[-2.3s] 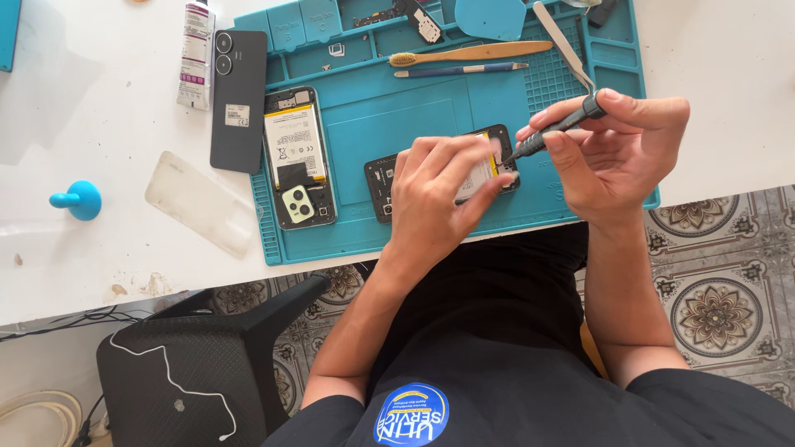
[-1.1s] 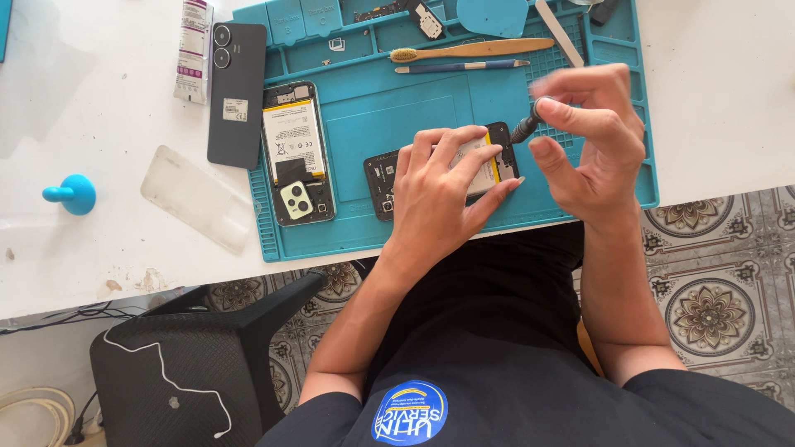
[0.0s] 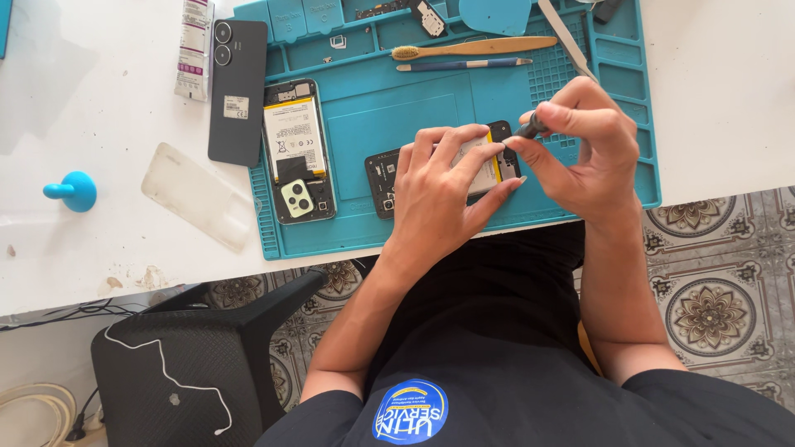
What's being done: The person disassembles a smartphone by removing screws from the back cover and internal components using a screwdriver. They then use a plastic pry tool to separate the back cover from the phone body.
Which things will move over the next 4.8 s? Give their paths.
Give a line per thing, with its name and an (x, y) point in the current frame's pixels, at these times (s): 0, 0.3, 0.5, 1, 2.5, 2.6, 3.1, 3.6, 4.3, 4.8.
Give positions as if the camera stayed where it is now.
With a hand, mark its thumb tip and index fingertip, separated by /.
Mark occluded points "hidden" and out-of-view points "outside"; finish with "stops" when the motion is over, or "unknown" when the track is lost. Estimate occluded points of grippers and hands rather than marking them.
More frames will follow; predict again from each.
dark gray precision screwdriver: (534, 127) (591, 86) (566, 94) (543, 96) hidden hidden (557, 138) stops
opened black-framed smartphone: (442, 170) (444, 167) (444, 167) (447, 167) (461, 174) (466, 174) (432, 146) (427, 146) (454, 137) (458, 132)
left hand: (518, 183)/(500, 144) (484, 184)/(463, 162) (435, 195)/(405, 162) (454, 205)/(397, 141) (424, 192)/(400, 147) (415, 183)/(403, 160) (416, 126)/(436, 81) (384, 119)/(440, 94) (400, 123)/(471, 100) (399, 119)/(473, 91)
right hand: (509, 144)/(543, 112) (568, 86)/(588, 63) (552, 85)/(566, 52) (539, 102)/(537, 87) (486, 174)/(491, 129) (490, 176)/(494, 149) (456, 189)/(447, 174) (443, 198)/(446, 108) (453, 162)/(468, 83) (470, 130)/(475, 82)

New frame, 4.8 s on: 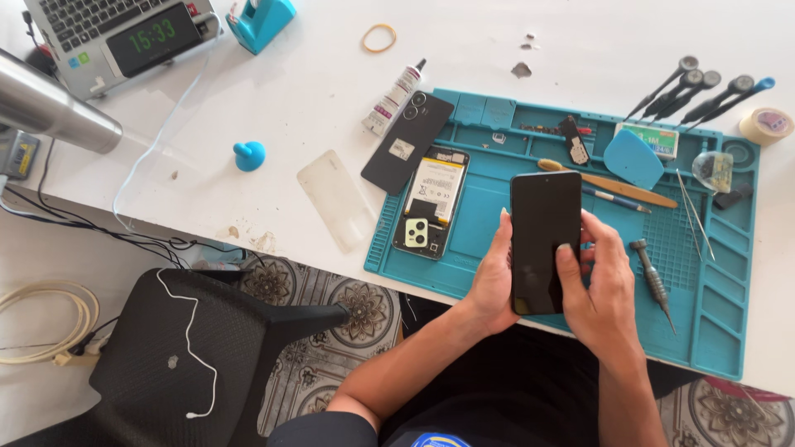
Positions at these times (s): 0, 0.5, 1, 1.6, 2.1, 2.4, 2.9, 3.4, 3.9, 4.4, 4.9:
opened black-framed smartphone: (547, 243) (524, 237) (546, 225) (496, 260) (487, 257) stops
left hand: (500, 211)/(571, 217) (472, 214)/(547, 205) (521, 229)/(546, 225) (423, 256)/(518, 222) (421, 219)/(509, 231) (425, 217)/(510, 232) (429, 217)/(514, 232) stops
right hand: (560, 246)/(578, 210) (540, 256)/(562, 277) (576, 251)/(581, 269) (519, 301)/(526, 285) (495, 318)/(507, 292) (490, 321)/(508, 283) (490, 314)/(507, 280) stops

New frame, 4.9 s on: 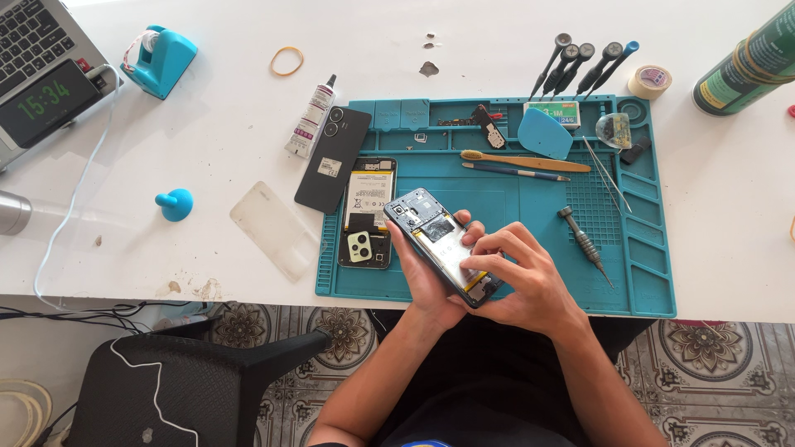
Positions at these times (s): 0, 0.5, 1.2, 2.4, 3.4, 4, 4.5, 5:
opened black-framed smartphone: (443, 247) (451, 242) (451, 241) (526, 250) (680, 210) stops
left hand: (382, 224)/(463, 224) (404, 218)/(469, 221) (406, 219)/(464, 225) (508, 273)/(508, 258) (509, 274)/(515, 270) (525, 264)/(529, 271) (397, 211)/(370, 186) (356, 175)/(342, 173)
right hand: (456, 306)/(464, 267) (458, 293)/(472, 261) (461, 289)/(475, 270) (531, 272)/(535, 246) (674, 210)/(690, 194) (681, 222)/(721, 218) (695, 209)/(721, 209) (689, 209)/(711, 213)

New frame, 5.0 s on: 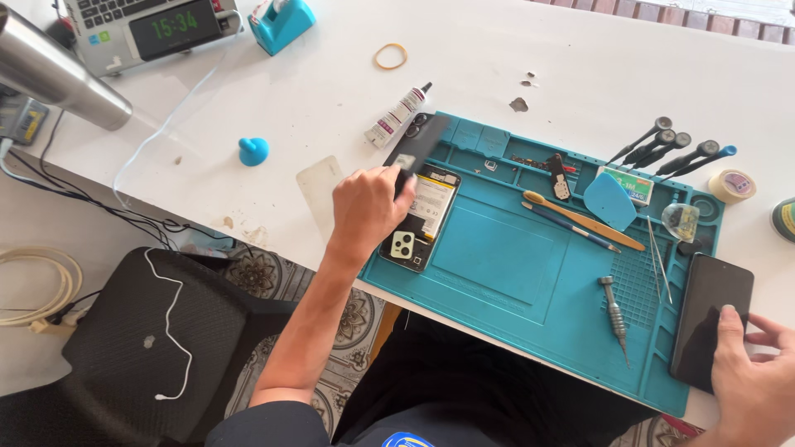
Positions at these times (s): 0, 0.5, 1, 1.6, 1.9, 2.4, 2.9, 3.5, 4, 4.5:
dark gray precision screwdriver: (616, 318) (616, 318) (616, 318) (616, 318) (616, 318) (616, 318) (630, 296) (625, 292) (638, 288) (623, 278)
opened green-framed smartphone: (422, 217) (422, 217) (422, 217) (412, 218) (421, 222) (489, 269) (495, 270) (506, 270) (497, 278) (497, 277)
black phone back cover: (414, 151) (519, 199) outside outside stops
pale green camera lens cover: (401, 245) (401, 245) (401, 245) (398, 245) (401, 250) (457, 256) (425, 228) (413, 213) stops
left hand: (413, 177)/(399, 170) (450, 219)/(457, 230) (483, 265)/(480, 239) (426, 253)/(390, 200) (427, 260)/(401, 207) (460, 303)/(493, 243) (437, 241)/(437, 215) (477, 296)/(483, 235) (481, 328)/(490, 254) (487, 309)/(459, 237)
right hand: (726, 321)/(747, 332) (733, 335)/(731, 345) (766, 358)/(783, 339) (716, 338)/(752, 335) (717, 342)/(748, 333) (607, 317)/(637, 297) (627, 300)/(639, 301) (626, 289)/(632, 295) (627, 294)/(636, 296) (625, 286)/(667, 283)

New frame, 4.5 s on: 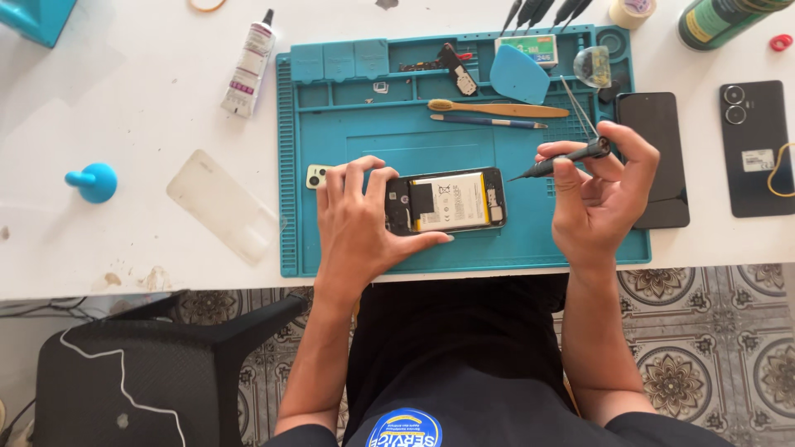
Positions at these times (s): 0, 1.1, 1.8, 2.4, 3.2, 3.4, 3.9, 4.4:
dark gray precision screwdriver: (562, 161) (546, 172) (476, 216) (476, 233) (490, 197) (492, 197) (494, 194) (543, 170)
opened green-framed smartphone: (442, 201) (422, 184) (357, 215) (355, 218) (407, 196) (397, 188) (391, 177) (409, 190)
left hand: (445, 236)/(389, 177) (436, 200)/(393, 154) (363, 231)/(364, 167) (365, 248)/(367, 174) (432, 196)/(420, 148) (430, 192)/(409, 151) (420, 195)/(417, 168) (415, 206)/(349, 155)
right hand: (562, 159)/(599, 139) (551, 166)/(549, 148) (469, 224)/(469, 209) (462, 239)/(462, 225) (469, 195)/(485, 201) (464, 195)/(480, 199) (480, 192)/(490, 184) (522, 170)/(528, 164)

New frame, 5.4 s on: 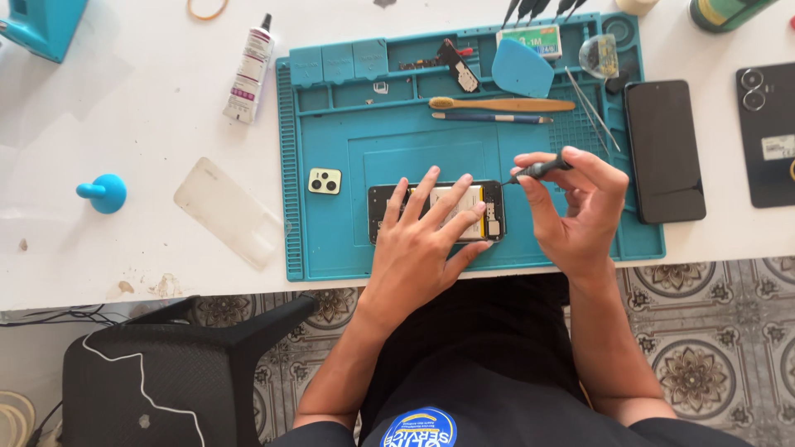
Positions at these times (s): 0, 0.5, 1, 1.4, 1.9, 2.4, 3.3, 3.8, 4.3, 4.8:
dark gray precision screwdriver: (538, 169) (527, 167) (519, 168) (520, 162) (516, 172) (531, 172) (536, 189) (536, 198) (547, 192) (549, 191)
left hand: (488, 246)/(481, 208) (488, 243)/(483, 206) (487, 239)/(479, 192) (535, 238)/(502, 203) (529, 230)/(488, 194) (494, 215)/(473, 189) (484, 226)/(464, 191) (511, 251)/(491, 201) (521, 250)/(514, 197) (522, 251)/(514, 199)
right hand: (523, 181)/(569, 152) (510, 175)/(546, 151) (518, 157)/(533, 158) (523, 146)/(534, 155) (509, 166)/(525, 171) (546, 160)/(557, 155) (557, 175)/(568, 171) (548, 183)/(566, 182) (573, 169)/(587, 172) (580, 170)/(592, 172)

